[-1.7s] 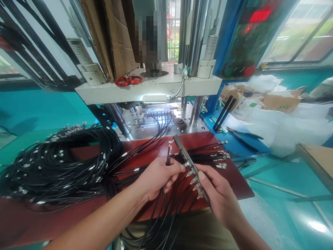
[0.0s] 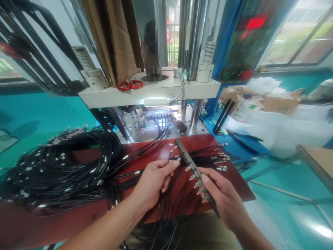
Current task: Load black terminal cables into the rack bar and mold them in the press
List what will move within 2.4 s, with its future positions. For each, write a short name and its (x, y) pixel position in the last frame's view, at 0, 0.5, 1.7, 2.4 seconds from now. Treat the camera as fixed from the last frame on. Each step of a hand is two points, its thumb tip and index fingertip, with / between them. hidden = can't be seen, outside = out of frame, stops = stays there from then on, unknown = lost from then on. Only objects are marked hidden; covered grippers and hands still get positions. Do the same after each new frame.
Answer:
left hand: (178, 161)/(176, 169) (184, 163)/(179, 171) (177, 162)/(180, 164) (181, 162)/(185, 171)

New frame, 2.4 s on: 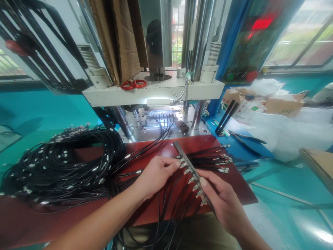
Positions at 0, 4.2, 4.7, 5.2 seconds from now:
metal rack bar: (193, 173) hidden (189, 153) (192, 155)
bunch of black terminal cables: (172, 207) hidden (171, 166) (175, 183)
right hand: (202, 180)/(195, 168) (141, 95)/(140, 92) (263, 150)/(259, 146) (256, 186)/(250, 178)

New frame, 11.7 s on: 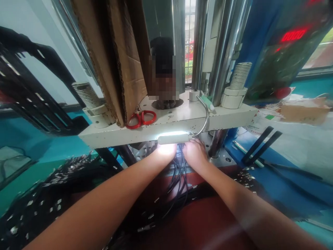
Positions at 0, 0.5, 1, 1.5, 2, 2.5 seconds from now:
right hand: (186, 146)/(184, 146) (185, 145)/(183, 143) (179, 145)/(178, 143) (176, 144)/(179, 145) (171, 144)/(170, 141) (184, 140)/(183, 141)

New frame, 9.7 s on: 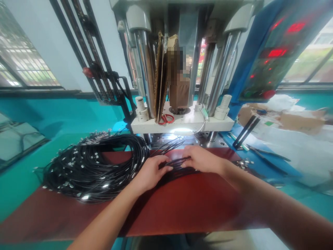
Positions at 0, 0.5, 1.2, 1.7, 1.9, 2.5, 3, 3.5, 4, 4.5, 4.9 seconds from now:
bunch of black terminal cables: (177, 164) (178, 165) (179, 148) (204, 149) (187, 147) (184, 147) (177, 148) (184, 149) (192, 147) (203, 185) (216, 189)
left hand: (172, 167)/(172, 166) (173, 170)/(171, 170) (166, 159)/(162, 166) (208, 156)/(208, 159) (189, 156)/(191, 157) (189, 158)/(187, 154) (184, 155)/(183, 152) (189, 160)/(188, 153) (195, 161)/(194, 143) (209, 196)/(216, 196) (223, 183)/(224, 181)
right hand: (183, 164)/(185, 164) (184, 168)/(179, 166) (213, 154)/(209, 143) (235, 135)/(223, 130) (324, 110)/(309, 97) (204, 128)/(201, 116) (214, 124)/(208, 102) (199, 125)/(194, 108) (191, 108)/(186, 118) (192, 153)/(191, 157) (207, 149)/(203, 150)

